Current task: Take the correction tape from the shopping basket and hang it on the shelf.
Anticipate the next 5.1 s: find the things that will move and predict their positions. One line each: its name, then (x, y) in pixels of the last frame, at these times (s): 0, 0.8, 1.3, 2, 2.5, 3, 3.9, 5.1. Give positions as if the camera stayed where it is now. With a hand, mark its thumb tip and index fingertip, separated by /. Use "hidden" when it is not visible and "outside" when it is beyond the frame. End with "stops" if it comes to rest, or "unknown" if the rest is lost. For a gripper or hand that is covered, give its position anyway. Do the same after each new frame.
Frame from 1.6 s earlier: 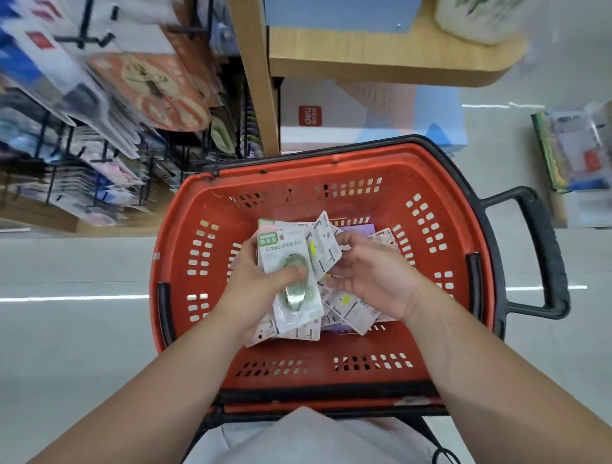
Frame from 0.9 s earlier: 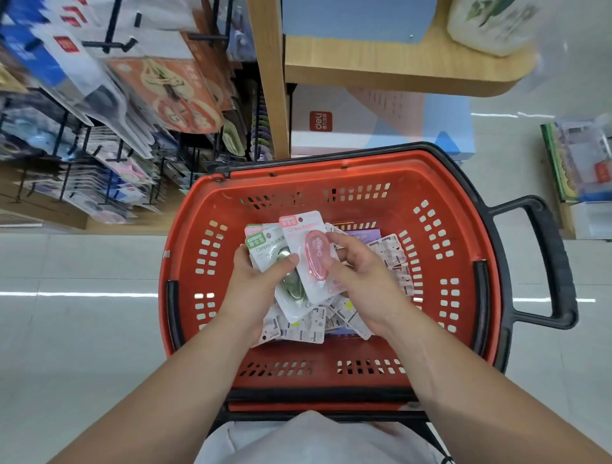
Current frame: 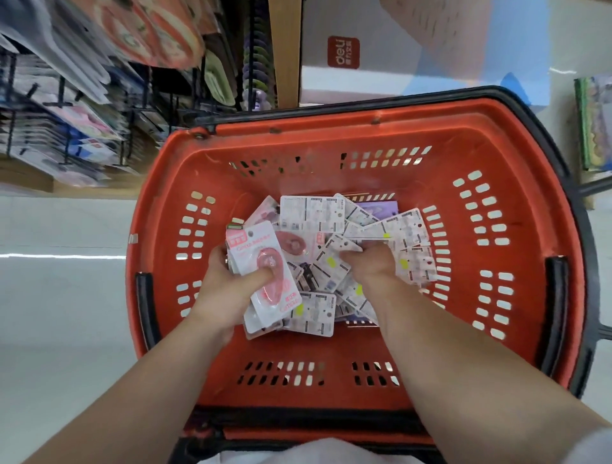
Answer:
pink correction tape pack: (267, 273) (309, 264) (295, 262) (258, 279) (250, 291) (151, 342) hidden hidden
pink correction tape pack: (335, 260) (371, 264) (362, 275) (292, 266) (280, 285) (199, 347) hidden hidden
blue correction tape pack: hidden hidden hidden (361, 257) (350, 271) (279, 366) hidden hidden
left hand: (277, 266)/(248, 245) (333, 270)/(297, 231) (329, 245)/(296, 223) (272, 251)/(258, 239) (265, 267)/(240, 250) (163, 315)/(156, 273) unknown
right hand: (340, 253)/(346, 255) (361, 240)/(342, 231) (326, 285)/(350, 214) (360, 259)/(369, 266) (352, 257)/(367, 263) (250, 304)/(233, 300) unknown

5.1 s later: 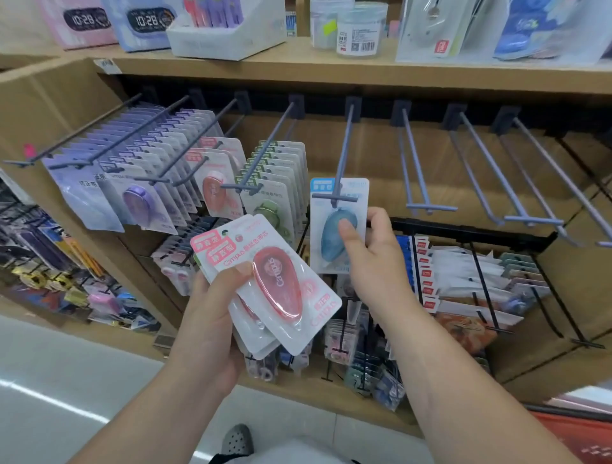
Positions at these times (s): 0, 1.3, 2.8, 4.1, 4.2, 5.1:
pink correction tape pack: (234, 287) (69, 258) (36, 253) (152, 215) (149, 219) (175, 202)
pink correction tape pack: (277, 282) (126, 258) (148, 190) hidden hidden hidden
blue correction tape pack: (338, 226) (334, 188) stops
left hand: (252, 274)/(247, 249) (134, 262)/(170, 242) (94, 266)/(123, 234) (92, 279)/(108, 235) (81, 268)/(106, 233) (97, 273)/(119, 232)
right hand: (343, 219)/(346, 217) (153, 261)/(168, 254) (88, 263)/(120, 264) (187, 242)/(191, 239) (185, 245)/(192, 243) (199, 216)/(205, 221)

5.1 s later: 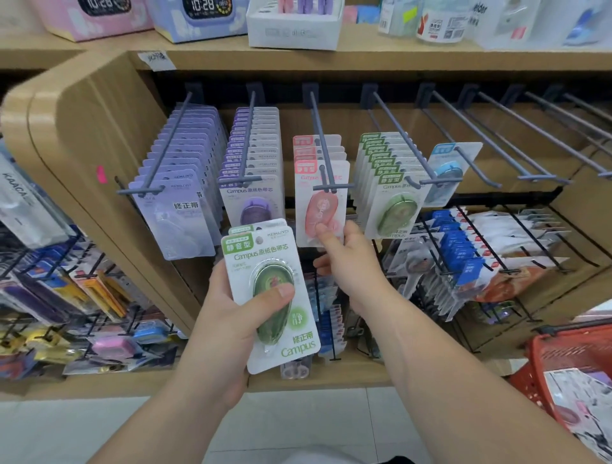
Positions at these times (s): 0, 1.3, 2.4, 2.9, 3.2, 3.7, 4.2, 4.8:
green correction tape pack: (271, 297) (430, 230) (403, 212) stops
pink correction tape pack: (321, 209) (336, 187) (336, 187) hidden hidden hidden hidden hidden
pink correction tape pack: hidden (364, 263) (380, 269) (350, 243) (331, 235) (324, 211) (332, 199) (332, 199)
pink correction tape pack: hidden hidden hidden (292, 274) (265, 268) (259, 269) (305, 268) (317, 264)
green correction tape pack: hidden hidden hidden (265, 218) (236, 212) (225, 213) (263, 246) (272, 260)
left hand: (298, 299)/(272, 252) (372, 263)/(342, 231) (384, 265)/(341, 239) (308, 262)/(288, 234) (280, 257)/(254, 231) (275, 259)/(242, 233) (311, 268)/(282, 238) (273, 250)/(266, 226)
right hand: (319, 221)/(321, 225) (426, 254)/(430, 237) (373, 297)/(375, 263) (347, 264)/(342, 249) (333, 257)/(329, 248) (323, 230)/(322, 230) (308, 280)/(313, 265) (338, 268)/(330, 258)

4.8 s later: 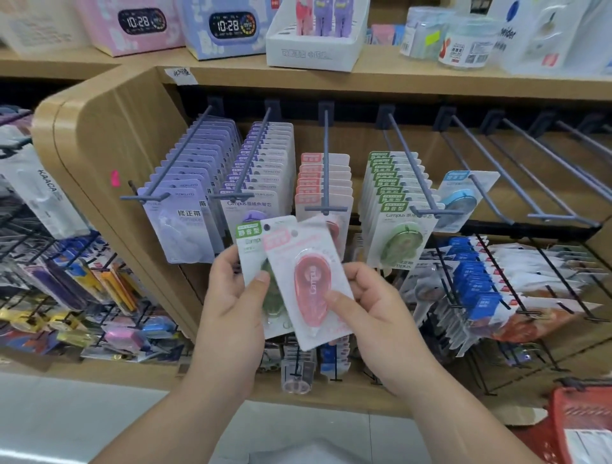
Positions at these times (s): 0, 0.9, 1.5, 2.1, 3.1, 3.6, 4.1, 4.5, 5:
red shopping basket: (576, 426) (576, 426) (576, 426) (576, 426) (576, 426) (576, 426) outside outside outside
pink correction tape pack: (310, 283) (317, 264) (319, 255) (318, 243) (312, 238) hidden hidden hidden hidden
green correction tape pack: (262, 276) (392, 284) (415, 280) (412, 261) (401, 238) hidden hidden hidden hidden
left hand: (263, 266)/(258, 241) (329, 262)/(327, 247) (328, 250)/(325, 235) (323, 240)/(324, 231) (342, 296)/(338, 299) (571, 450)/(540, 421) outside/(592, 445) outside/(554, 439) outside/(551, 446)
right hand: (327, 291)/(320, 280) (414, 265)/(400, 249) (439, 263)/(425, 251) (431, 245)/(422, 234) (427, 257)/(436, 250) outside outside outside outside

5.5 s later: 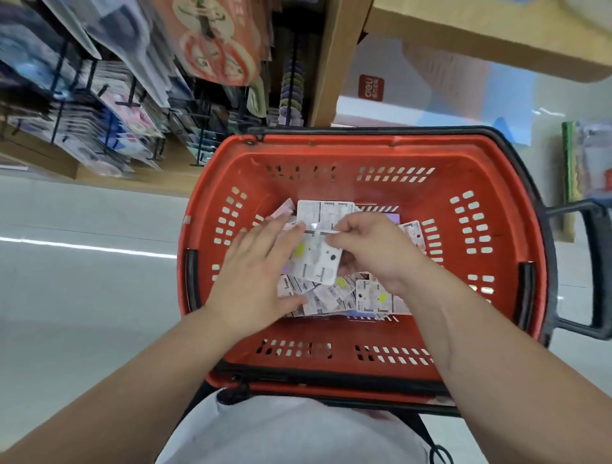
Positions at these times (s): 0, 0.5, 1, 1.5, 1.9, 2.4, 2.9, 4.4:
pink correction tape pack: (314, 256) (184, 241) (173, 247) (221, 245) (142, 188) (131, 178) hidden hidden
green correction tape pack: hidden hidden (268, 267) (266, 260) (180, 237) (167, 225) (244, 220) (136, 233)
pink correction tape pack: (282, 210) (282, 210) (282, 210) (278, 216) (275, 220) (280, 227) (315, 221) (192, 254)
left hand: (305, 298)/(298, 226) (199, 230)/(199, 220) (184, 247)/(181, 225) (233, 232)/(241, 222) (192, 231)/(180, 213) (180, 221)/(168, 203) (263, 242)/(248, 206) (204, 243)/(192, 219)
right hand: (328, 241)/(332, 244) (285, 282)/(289, 280) (278, 282)/(269, 269) (282, 230)/(299, 249) (286, 207)/(282, 219) (291, 207)/(287, 220) (342, 216)/(348, 202) (298, 257)/(313, 246)

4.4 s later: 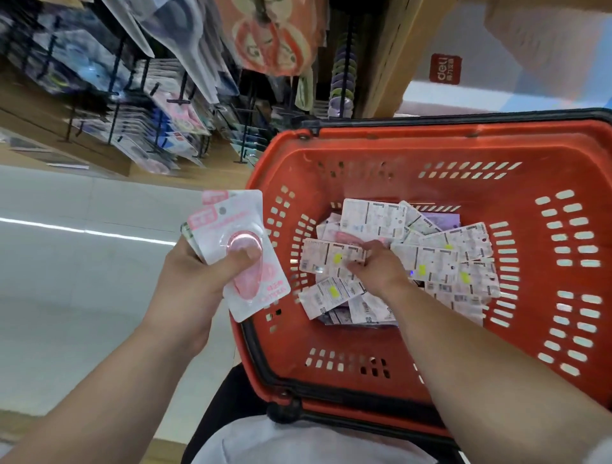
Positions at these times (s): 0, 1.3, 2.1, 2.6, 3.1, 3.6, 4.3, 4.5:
pink correction tape pack: (241, 256) (389, 289) hidden hidden hidden hidden hidden hidden
pink correction tape pack: (331, 258) (408, 259) (360, 253) (341, 256) (390, 269) (373, 260) hidden hidden
pink correction tape pack: hidden hidden (427, 264) (421, 257) (448, 252) (431, 272) (320, 254) (309, 240)
left hand: (257, 249)/(244, 222) (415, 275)/(437, 257) (389, 252)/(374, 226) (373, 259)/(353, 231) (433, 278)/(427, 246) (414, 259)/(416, 235) (335, 252)/(318, 220) (314, 240)/(299, 204)
right hand: (347, 260)/(361, 249) (434, 260)/(423, 254) (454, 257)/(464, 252) (442, 247)/(438, 252) (458, 267)/(446, 247) (427, 261)/(437, 267) (380, 225)/(373, 220) (389, 224)/(399, 222)

